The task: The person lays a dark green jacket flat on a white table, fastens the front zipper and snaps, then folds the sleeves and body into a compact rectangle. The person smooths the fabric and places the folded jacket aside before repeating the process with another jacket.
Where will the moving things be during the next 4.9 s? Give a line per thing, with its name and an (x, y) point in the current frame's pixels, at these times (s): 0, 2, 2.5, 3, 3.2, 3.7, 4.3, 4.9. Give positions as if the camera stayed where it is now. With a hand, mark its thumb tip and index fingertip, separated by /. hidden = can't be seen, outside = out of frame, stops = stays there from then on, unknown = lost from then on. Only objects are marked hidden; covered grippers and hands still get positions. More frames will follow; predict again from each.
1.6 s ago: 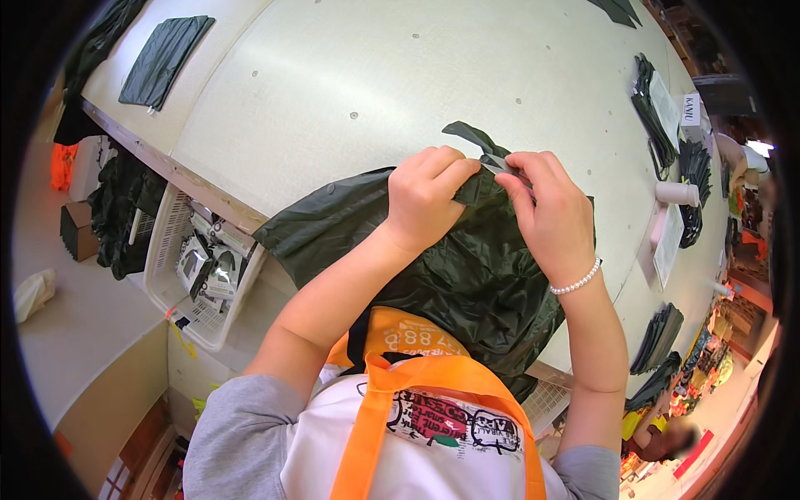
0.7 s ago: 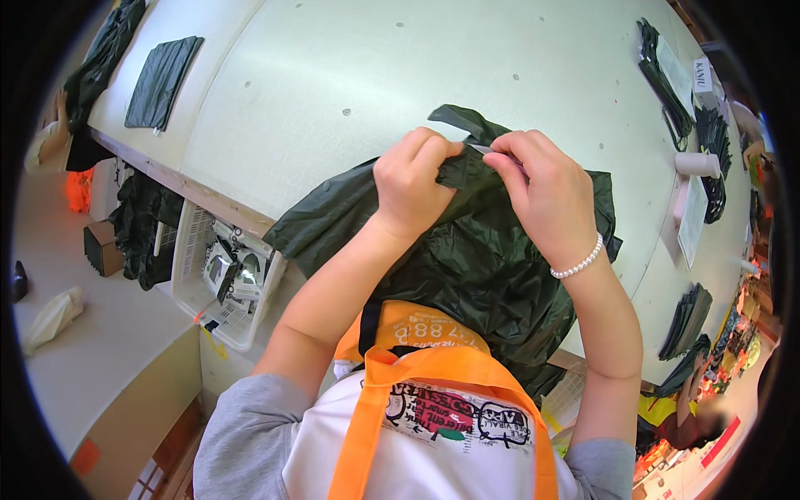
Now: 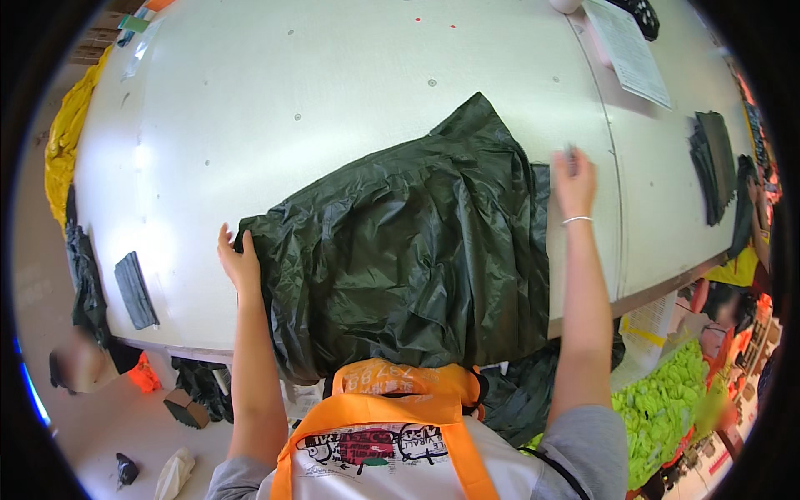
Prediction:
dark green jacket: (406, 250) outside (294, 417) (291, 191) (300, 224) (322, 230) (317, 269) (331, 262)
small metal thread snips: (572, 160) hidden hidden (636, 179) stops
left hand: (244, 233)/(224, 225) outside unknown

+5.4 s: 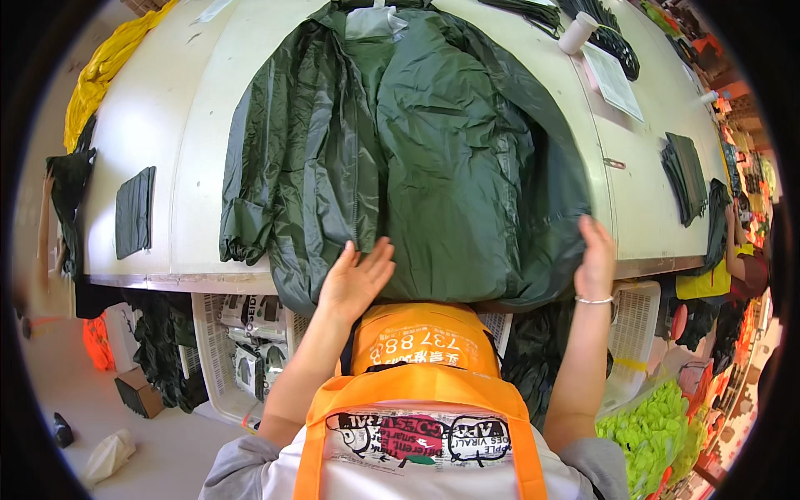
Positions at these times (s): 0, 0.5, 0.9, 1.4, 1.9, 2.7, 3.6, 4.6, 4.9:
dark green jacket: (400, 169) (376, 178) (377, 183) (391, 173) (383, 169) (397, 177) (401, 183) stops
left hand: (351, 243)/(359, 251) (395, 242)/(408, 246) (399, 245)/(416, 247) (381, 239)/(393, 237) (381, 235)/(392, 233) (401, 233)/(406, 235) (405, 241)/(407, 245) (431, 243)/(433, 248) (432, 242)/(433, 248)
right hand: (573, 221)/(565, 220) (428, 255)/(419, 240) (409, 248)/(414, 247) (396, 292)/(389, 258) (522, 197)/(528, 196) (427, 253)/(433, 246) (571, 220)/(556, 231) (439, 258)/(450, 258) (430, 257)/(441, 260)

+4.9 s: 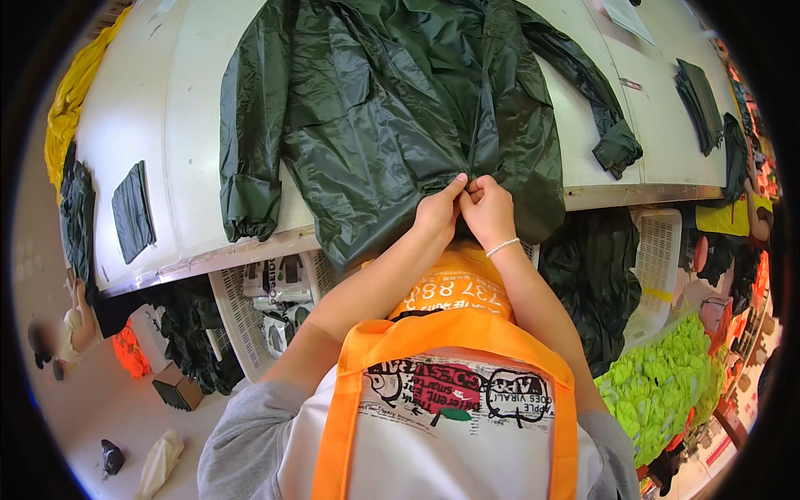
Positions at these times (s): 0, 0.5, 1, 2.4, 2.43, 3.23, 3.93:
dark green jacket: (419, 119) (419, 119) (419, 122) (394, 127) (391, 127) (395, 78) (382, 82)
left hand: (462, 174)/(463, 180) (461, 177)/(463, 180) (447, 184)/(447, 189) (450, 285)/(448, 294) (451, 287)/(448, 297) (184, 99)/(182, 104) outside
right hand: (462, 191)/(474, 193) (471, 205)/(467, 206) (469, 202)/(468, 204) outside outside (591, 25)/(600, 29) outside

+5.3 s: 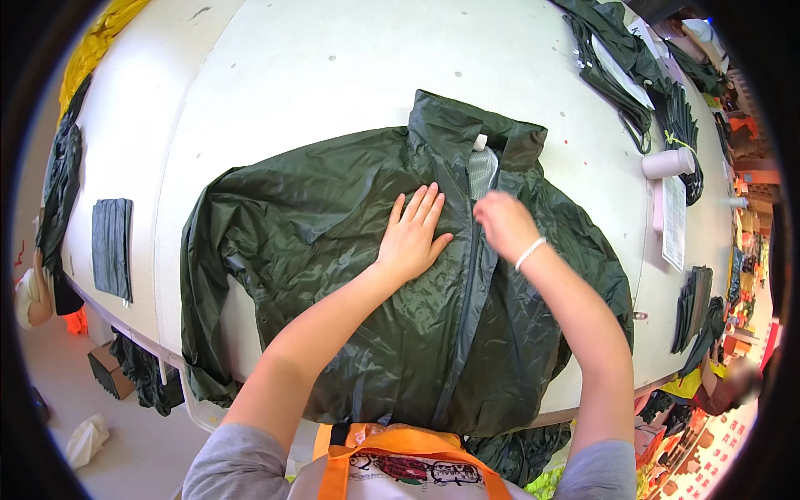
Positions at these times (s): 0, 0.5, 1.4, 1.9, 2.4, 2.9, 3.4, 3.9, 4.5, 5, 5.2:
dark green jacket: (419, 275) (424, 278) (422, 283) (422, 287) (419, 288) (423, 291) (418, 279) (427, 253) (424, 253) (423, 265) (425, 273)
left hand: (449, 235)/(440, 196) (471, 177)/(444, 176) (472, 170)/(465, 184) (463, 210)/(453, 196) (460, 266)/(453, 279) (380, 335)/(370, 303) (335, 281)/(307, 246) (457, 254)/(443, 265) (453, 258)/(444, 273) (448, 335)/(423, 340) (442, 361)/(420, 366)
right hand: (481, 217)/(481, 217) (498, 188)/(502, 191) (472, 185)/(474, 181) (459, 258)/(477, 229) (456, 282)/(456, 280) (482, 341)/(504, 319) (519, 300)/(542, 277) (463, 271)/(466, 269) (449, 277)/(459, 272) (454, 291)/(463, 288) (454, 371)/(459, 369)

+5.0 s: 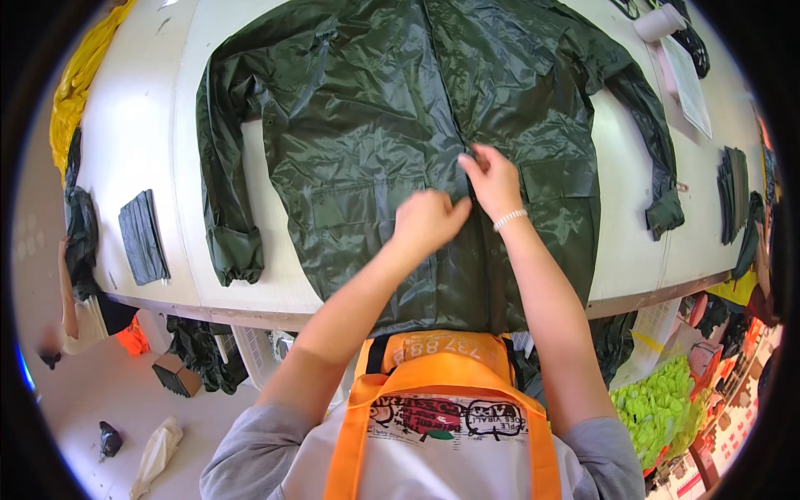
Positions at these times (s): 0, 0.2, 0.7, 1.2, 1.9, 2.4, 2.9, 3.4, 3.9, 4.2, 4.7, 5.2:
dark green jacket: (431, 150) (435, 158) (447, 173) (473, 191) (447, 198) (453, 193) (467, 173) (469, 186) (462, 182) (451, 183) (435, 177) (433, 187)
small metal thread snips: (682, 187) (682, 187) (682, 187) (682, 187) (682, 187) (682, 187) (682, 187) (642, 191) (563, 199) (483, 211) (452, 142) (464, 184)
left hand: (469, 205)/(445, 219) (471, 240)/(450, 252) (474, 238)/(463, 258) (450, 235)/(452, 246) (365, 228)/(339, 198) (464, 281)/(447, 294) (461, 282)/(457, 293) (462, 318)/(450, 328) (353, 256)/(349, 226) (343, 202)/(349, 183) (423, 166)/(413, 153) (421, 171)/(411, 169)
right hand: (463, 159)/(473, 157) (487, 250)/(492, 247) (479, 263)/(482, 258) (460, 260)/(468, 256) (556, 215)/(577, 191) (480, 294)/(481, 291) (464, 302)/(472, 298) (681, 186)/(683, 168) (685, 165)/(679, 172) (486, 205)/(473, 188) (436, 155)/(447, 165) (450, 187)/(453, 193)

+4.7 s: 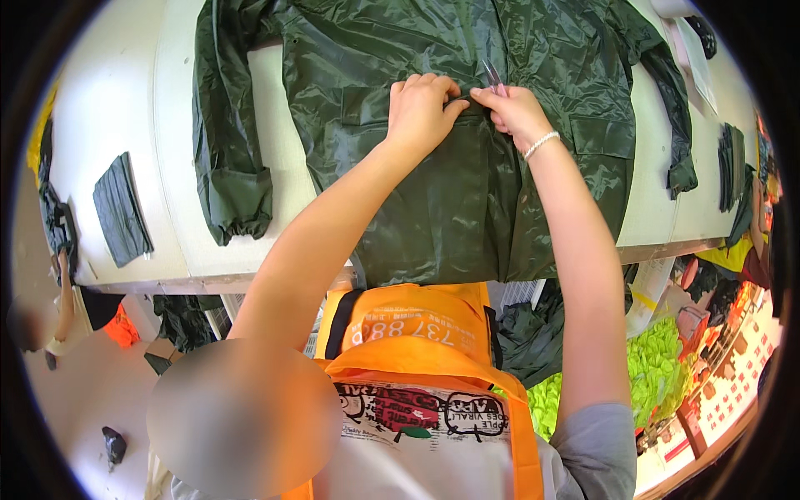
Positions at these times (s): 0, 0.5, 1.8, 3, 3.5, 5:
small metal thread snips: (495, 80) (503, 124) (484, 146) (508, 138) (491, 132) (455, 189)
left hand: (461, 104)/(450, 89) (456, 109)/(446, 107) (448, 116)/(460, 115) (473, 134)/(463, 125) (463, 127)/(459, 122) (228, 229)/(201, 241)
right hand: (473, 94)/(483, 104) (485, 128)/(486, 134) (479, 155)/(492, 152) (500, 146)/(513, 145) (486, 145)/(500, 137) (462, 188)/(443, 154)

